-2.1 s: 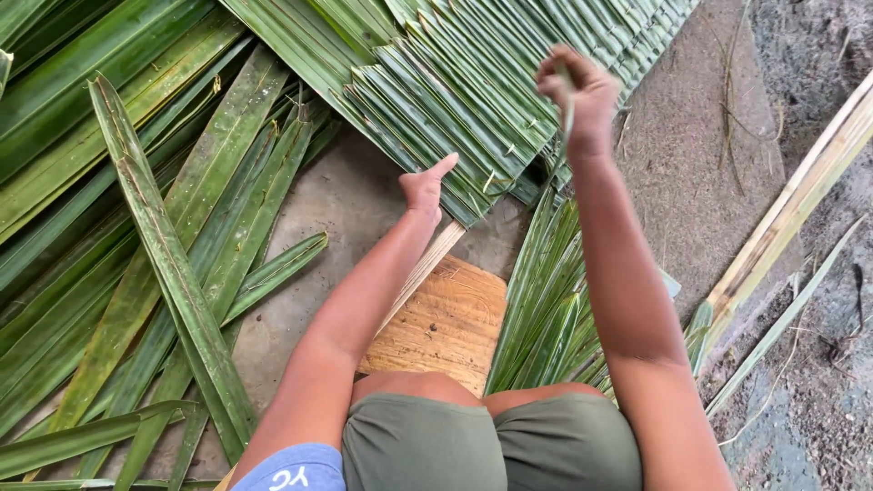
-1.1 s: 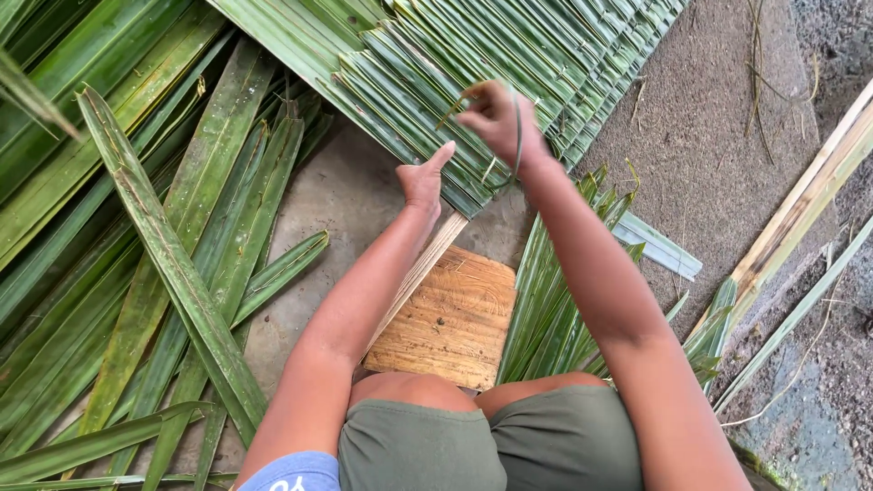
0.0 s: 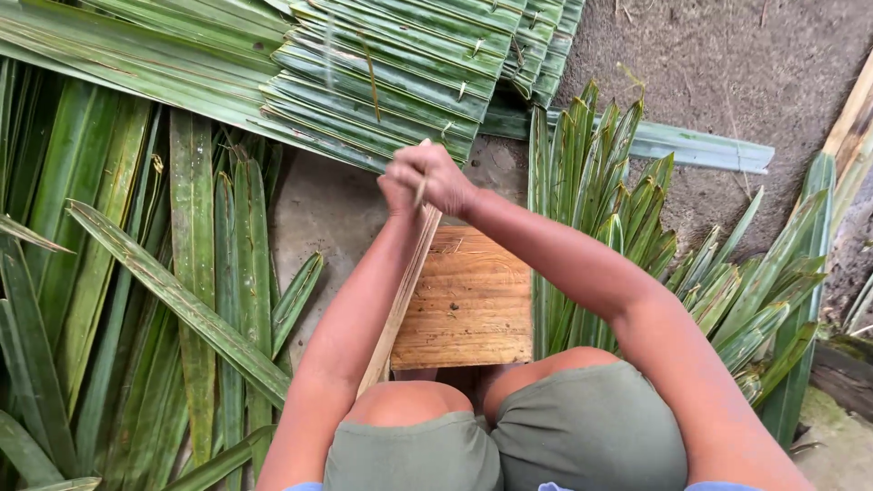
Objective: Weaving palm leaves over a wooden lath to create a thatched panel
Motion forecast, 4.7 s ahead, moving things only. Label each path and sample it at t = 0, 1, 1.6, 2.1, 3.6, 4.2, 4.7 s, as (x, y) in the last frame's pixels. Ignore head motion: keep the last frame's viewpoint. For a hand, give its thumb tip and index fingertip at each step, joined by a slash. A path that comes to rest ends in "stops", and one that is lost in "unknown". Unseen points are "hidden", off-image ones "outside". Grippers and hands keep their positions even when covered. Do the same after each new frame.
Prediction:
thatched palm panel on wooden lath: (382, 75) (388, 69) (391, 45) (427, 52) stops
thin stitching strip: (423, 184) (448, 178) (503, 190) stops
pair of green palm leaves: hidden hidden (579, 294) (589, 300) (519, 284) (518, 278) (525, 280)
single green palm leaf: hidden hidden hidden hidden (650, 263) (633, 251) (665, 295)
left hand: (430, 129)/(414, 150) (416, 131)/(430, 162) (405, 129)/(436, 155) (461, 231)/(465, 230) (509, 232)/(503, 223) (509, 235)/(505, 228) (513, 235)/(510, 228)
right hand: (390, 172)/(410, 184) (389, 259)/(402, 222) (576, 357)/(586, 350) (580, 343)/(605, 336) (634, 306)/(664, 295) (604, 299)/(616, 293) (650, 304)/(651, 306)

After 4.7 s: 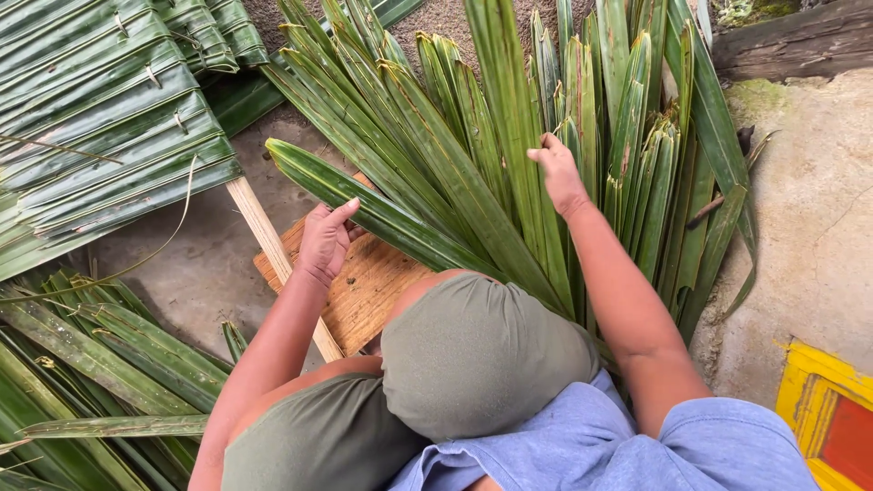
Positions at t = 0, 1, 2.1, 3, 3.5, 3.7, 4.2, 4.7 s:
pair of green palm leaves: (402, 225) (398, 224) (397, 217) (384, 164) (379, 158) (377, 159) (339, 126) (260, 250)
single green palm leaf: (518, 136) (483, 116) (481, 128) hidden hidden hidden hidden hidden
left hand: (354, 201)/(351, 196) (355, 200)/(352, 197) (354, 195)/(355, 191) (360, 151)/(356, 156) (366, 156)/(354, 154) (365, 152)/(350, 148) (280, 148)/(264, 135) (170, 313)/(167, 324)
right hand: (521, 152)/(525, 152) (494, 198)/(496, 182) (593, 83)/(599, 65) (405, 148)/(407, 140) (400, 153)/(403, 147) (397, 149)/(401, 144) (442, 203)/(436, 189) (289, 255)/(289, 234)

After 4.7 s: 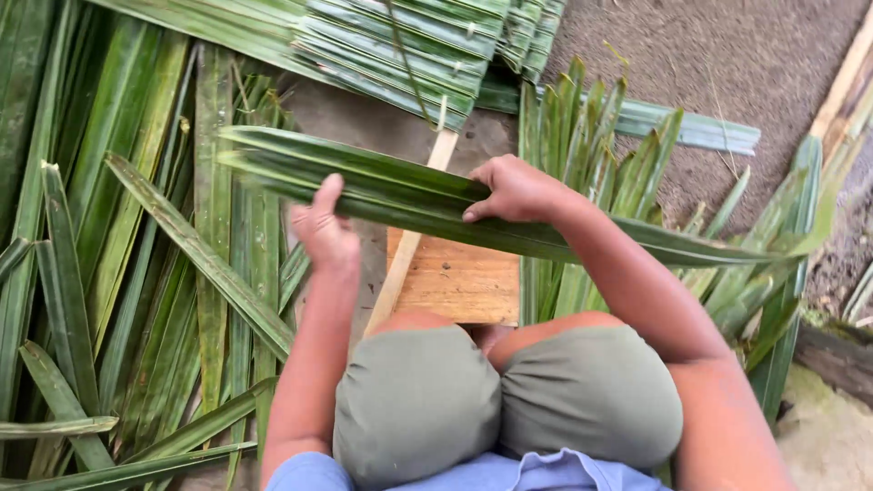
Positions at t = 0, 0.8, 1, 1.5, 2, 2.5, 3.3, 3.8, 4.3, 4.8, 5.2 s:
pair of green palm leaves: (450, 202) (443, 173) (446, 177) (441, 169) (440, 166) (450, 179) (447, 173) stops
left hand: (340, 180)/(320, 184) (352, 134)/(335, 137) (355, 130)/(338, 136) (356, 130)/(341, 135) (425, 148)/(411, 149) (430, 151)/(411, 149) stops
right hand: (473, 224)/(480, 210) (453, 185)/(459, 174) (455, 183)/(459, 173) (450, 180)/(455, 168) (454, 179)/(457, 166) (460, 181)/(466, 167) (453, 180)/(457, 165) (455, 178)/(456, 162) (453, 176)/(456, 164) (454, 174)/(457, 162) (472, 171)/(481, 144)

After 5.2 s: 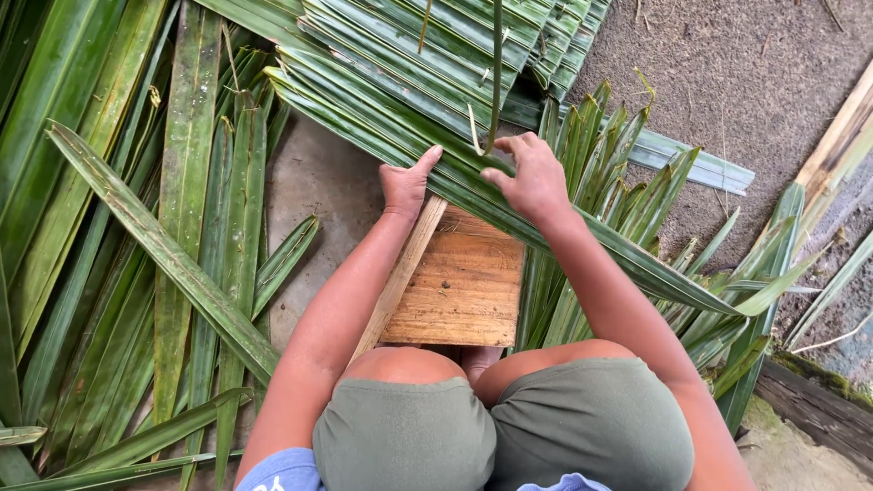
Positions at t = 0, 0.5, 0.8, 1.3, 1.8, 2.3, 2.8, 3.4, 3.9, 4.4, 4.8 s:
pair of green palm leaves: (461, 175) (469, 178) (470, 179) (462, 179) (457, 174) (445, 165) (438, 153) (345, 126) stops
left hand: (447, 150)/(426, 147) (447, 151)/(426, 143) (449, 151)/(428, 144) (448, 150)/(428, 143) (445, 145)/(426, 141) (444, 138)/(422, 140) (396, 164)/(446, 172) (203, 73)/(208, 46) (156, 35)/outside (423, 147)/(398, 141) (425, 145)/(399, 145)
right hand: (484, 178)/(496, 150) (488, 204)/(497, 179) (485, 205)/(499, 181) (476, 190)/(495, 178) (453, 170)/(476, 173) (447, 145)/(451, 147) (446, 149)/(454, 148) (453, 154)/(452, 151) (453, 160)/(451, 156) (446, 157)/(451, 155) (454, 148)/(467, 155)

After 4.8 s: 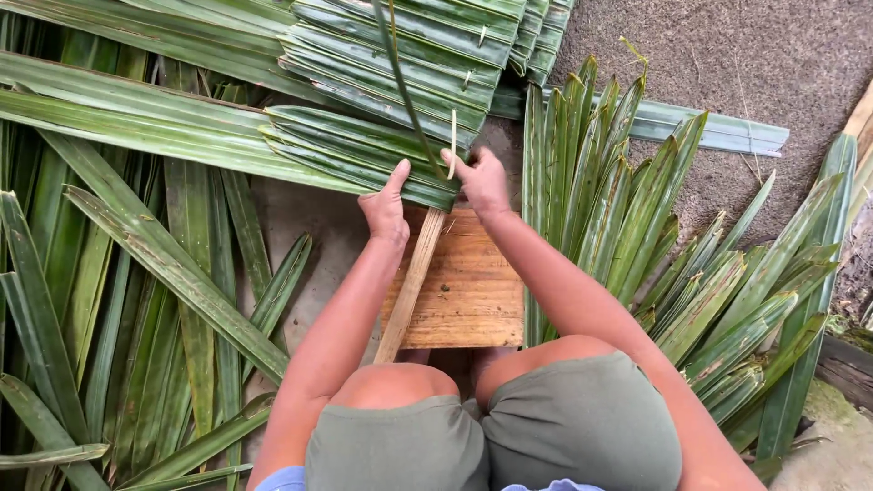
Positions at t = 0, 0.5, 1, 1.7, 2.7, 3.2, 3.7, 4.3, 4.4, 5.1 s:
thatched palm panel on wooden lath: (402, 61) (402, 61) (402, 61) (402, 61) (402, 61) (404, 75) (402, 73) (400, 80) stops
pair of green palm leaves: (341, 150) (347, 152) (347, 154) (354, 148) (355, 143) (355, 136) (350, 141) (347, 134) (354, 131) (356, 134)
left hand: (413, 156)/(390, 160) (413, 156)/(392, 160) (413, 159)/(392, 163) (410, 151)/(392, 155) (417, 144)/(401, 149) (416, 144)/(406, 162) (421, 142)/(405, 156) (421, 144)/(395, 138) (418, 142)/(395, 138) (423, 138)/(404, 139)
right hand: (446, 153)/(463, 157) (465, 151)/(464, 142) (466, 153)/(474, 155) (453, 182)/(449, 196) (467, 157)/(460, 168) (443, 199)/(455, 178) (473, 169)/(467, 165) (469, 147)/(462, 152) stops

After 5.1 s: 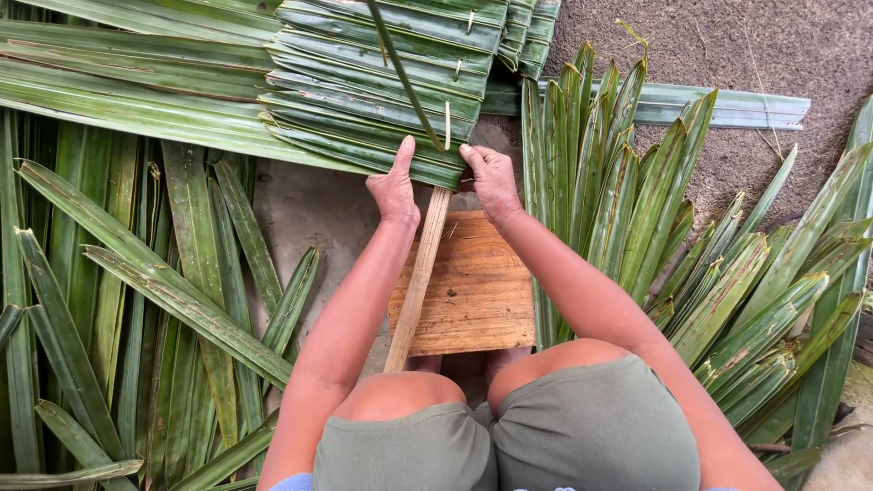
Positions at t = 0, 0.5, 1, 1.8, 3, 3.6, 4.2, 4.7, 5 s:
thatched palm panel on wooden lath: (382, 82) (385, 80) (382, 79) (387, 79) (379, 82) (370, 83) (368, 80) (360, 80) (359, 83)
thin stitching strip: (404, 82) (404, 82) (404, 82) (404, 82) (404, 82) (404, 82) (404, 82) (345, 95) (310, 135)
pair of green palm leaves: (348, 139) (351, 137) (343, 140) (348, 145) (339, 134) (325, 136) stops
right hand: (463, 147)/(456, 154) (447, 190)/(457, 166) (470, 145)/(464, 148) (449, 129)/(455, 127) (427, 126)/(443, 121) (443, 113)/(442, 110) (424, 146)/(436, 144) (372, 76)/(366, 57) (364, 61)/(361, 55)

